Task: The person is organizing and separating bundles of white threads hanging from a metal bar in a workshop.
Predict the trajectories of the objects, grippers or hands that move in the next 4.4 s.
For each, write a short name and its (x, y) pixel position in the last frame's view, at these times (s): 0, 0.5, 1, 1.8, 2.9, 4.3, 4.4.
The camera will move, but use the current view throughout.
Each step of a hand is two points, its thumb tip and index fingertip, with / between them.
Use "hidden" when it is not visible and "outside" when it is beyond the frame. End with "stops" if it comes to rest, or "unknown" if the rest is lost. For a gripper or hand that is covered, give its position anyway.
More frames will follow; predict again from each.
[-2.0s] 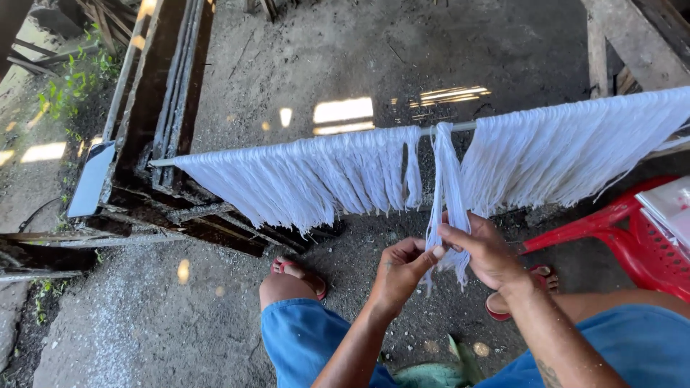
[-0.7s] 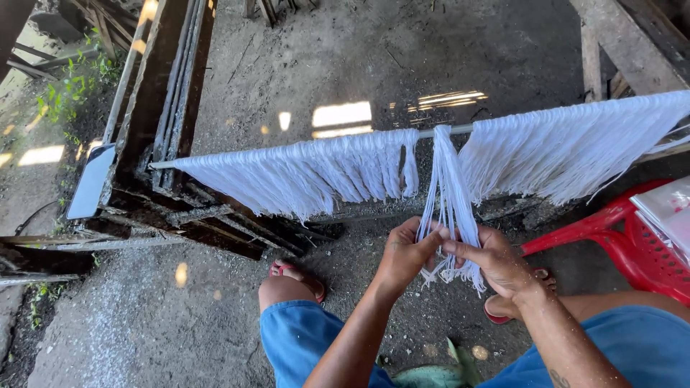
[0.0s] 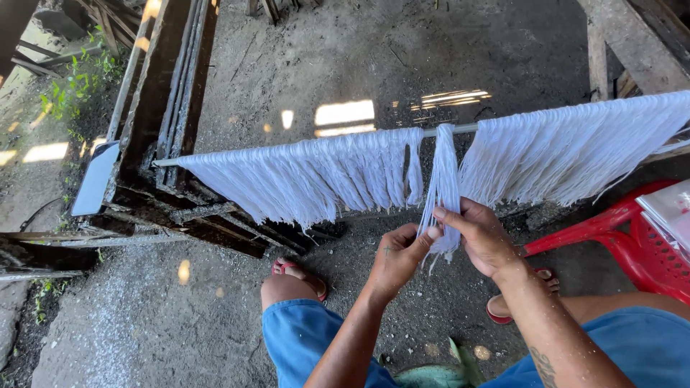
white thread bundle: (444, 192) (460, 174) (460, 195) (458, 192) (462, 187) hidden hidden
left hand: (437, 230)/(435, 240) (404, 223)/(415, 229) (401, 227)/(402, 228) (409, 232)/(412, 238) (426, 267)/(433, 280) (418, 166)/(415, 168) (420, 163)/(416, 164)
right hand: (437, 209)/(438, 212) (472, 194)/(465, 188) (467, 213)/(464, 217) (459, 212)/(460, 228) (469, 211)/(462, 218) (418, 151)/(421, 146) (416, 151)/(422, 146)

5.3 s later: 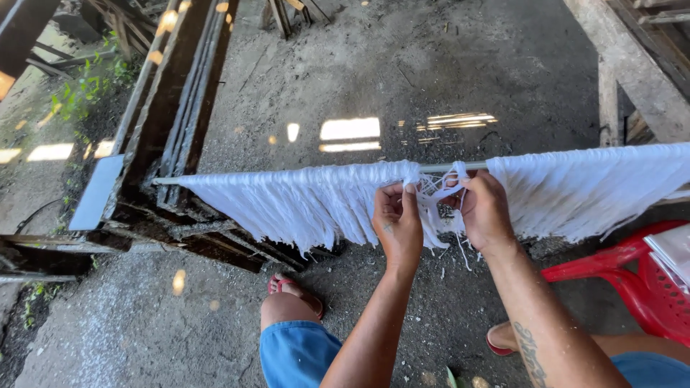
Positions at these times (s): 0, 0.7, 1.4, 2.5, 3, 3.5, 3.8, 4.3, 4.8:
white thread bundle: (442, 199) (443, 201) (451, 201) (458, 201) (467, 209) (464, 226) (455, 237) (451, 232) (434, 231)
left hand: (407, 186)/(408, 189) (414, 191)/(407, 197) (430, 192)/(426, 205) (427, 245)/(439, 262) (416, 265)/(433, 280) (459, 250)/(460, 252) (455, 253)/(455, 254) (459, 257)/(458, 255) (424, 257)/(432, 253)
right hand: (461, 179)/(460, 178) (450, 174)/(448, 177) (443, 194)/(437, 202) (427, 234)/(435, 247) (443, 235)/(448, 257) (442, 296)/(452, 262) (466, 263)/(456, 259) (459, 268)/(463, 266) (470, 256)/(471, 261)

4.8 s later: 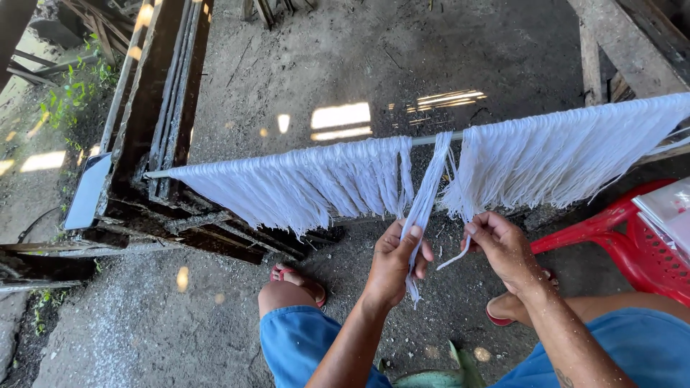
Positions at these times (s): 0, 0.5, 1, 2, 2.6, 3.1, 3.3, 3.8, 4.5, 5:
white thread bundle: (426, 203) (432, 199) (429, 196) (434, 191) (429, 190) (419, 199) (424, 198) (424, 195) (435, 199) (428, 201)
left hand: (416, 227)/(425, 224) (451, 225)/(449, 232) (445, 224)/(438, 227) (451, 224)/(447, 232) (436, 216)/(435, 226) (420, 229)/(422, 230) (431, 225)/(430, 229) (428, 227)/(429, 239) (442, 240)/(438, 241) (422, 239)/(420, 244)
right hand: (463, 225)/(464, 230) (453, 236)/(456, 236) (457, 215)/(456, 221) (448, 233)/(453, 230) (443, 212)/(442, 214) (456, 209)/(445, 209) (438, 213)/(435, 213) (467, 199)/(459, 196) (438, 221)/(442, 228) (461, 213)/(468, 216)

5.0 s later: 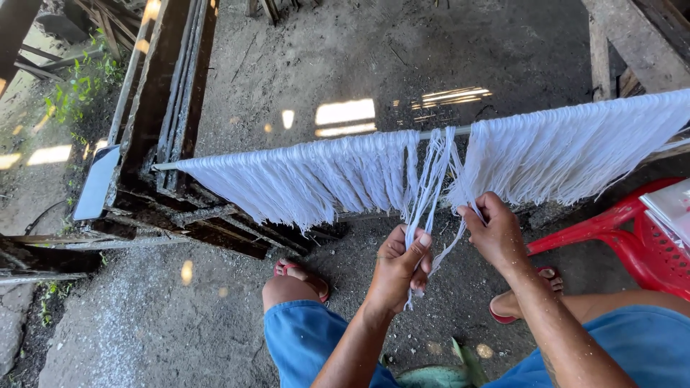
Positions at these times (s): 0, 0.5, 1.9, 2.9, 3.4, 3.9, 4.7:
left hand: (428, 234)/(426, 239) (436, 236)/(436, 242) (447, 253)/(442, 254) (449, 256)/(441, 260) (404, 215)/(405, 219) (435, 230)/(427, 235) (424, 228)/(423, 237)
right hand: (465, 209)/(473, 212) (440, 231)/(437, 236) (459, 228)/(455, 241) (453, 218)/(448, 218) (459, 216)/(454, 216) (436, 225)/(434, 229) (435, 229)/(436, 229)

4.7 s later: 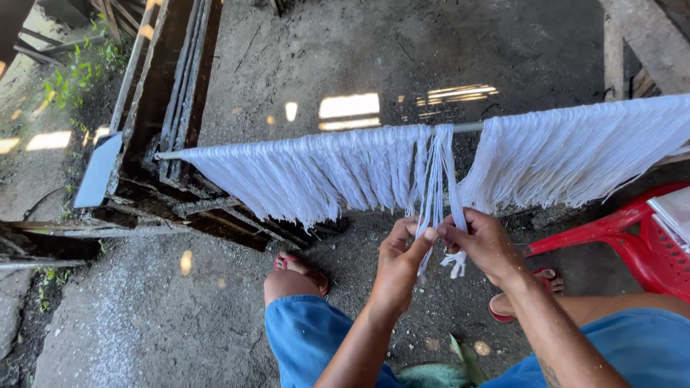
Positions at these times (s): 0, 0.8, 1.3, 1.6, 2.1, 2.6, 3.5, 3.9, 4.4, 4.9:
white thread bundle: (439, 194) (445, 190) (443, 190) (450, 191) (451, 190) (455, 191) (448, 197) (500, 174) hidden hidden
white thread bundle: hidden hidden hidden hidden hidden hidden hidden (414, 167) (439, 163) (433, 195)
left hand: (430, 226)/(429, 236) (426, 225)/(418, 235) (439, 237)/(429, 246) (422, 221)/(418, 228) (418, 228)/(424, 237) (424, 222)/(434, 235) (440, 279)/(445, 300) (434, 240)/(435, 238) (440, 184)/(435, 179) (427, 204)/(428, 195)
right hand: (439, 228)/(441, 228) (453, 210)/(452, 204) (450, 202)/(436, 211) (444, 219)/(445, 218) (457, 214)/(463, 226) (463, 217)/(458, 222) (439, 225)/(424, 241) (514, 258)/(530, 250) (424, 164)/(433, 153) (452, 195)/(452, 204)

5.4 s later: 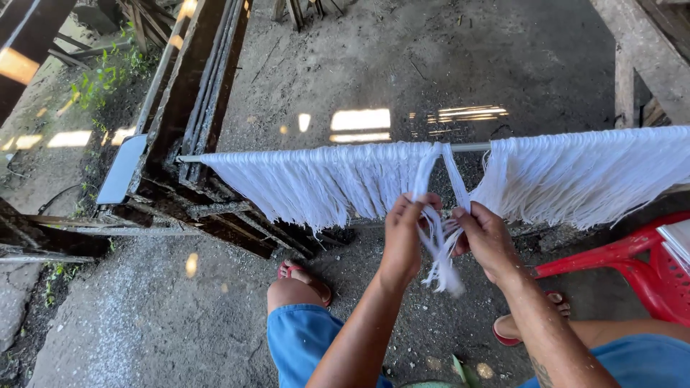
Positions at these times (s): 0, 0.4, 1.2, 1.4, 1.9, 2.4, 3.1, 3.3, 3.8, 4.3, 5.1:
white thread bundle: (440, 205) (437, 203) (553, 231) (563, 246) (514, 257) (425, 245) (432, 233) (432, 229) (431, 228) (427, 230) (428, 221)
left hand: (430, 197)/(434, 200) (434, 225)/(445, 242) (535, 272)/(536, 282) (542, 271)/(554, 293) (509, 292)/(500, 298) (443, 276)/(434, 278) (431, 264)/(434, 262) (442, 265)/(439, 267) (437, 270)/(435, 272) (430, 279)/(423, 285) (444, 270)/(436, 272)
right hand: (456, 207)/(452, 223) (439, 231)/(441, 251) (535, 265)/(533, 271) (532, 278)/(529, 284) (509, 307)/(502, 329) (445, 273)/(442, 266) (463, 244)/(455, 249) (450, 255)/(441, 252) (458, 257)/(456, 261) (463, 242)/(472, 259) (440, 262)/(438, 260)

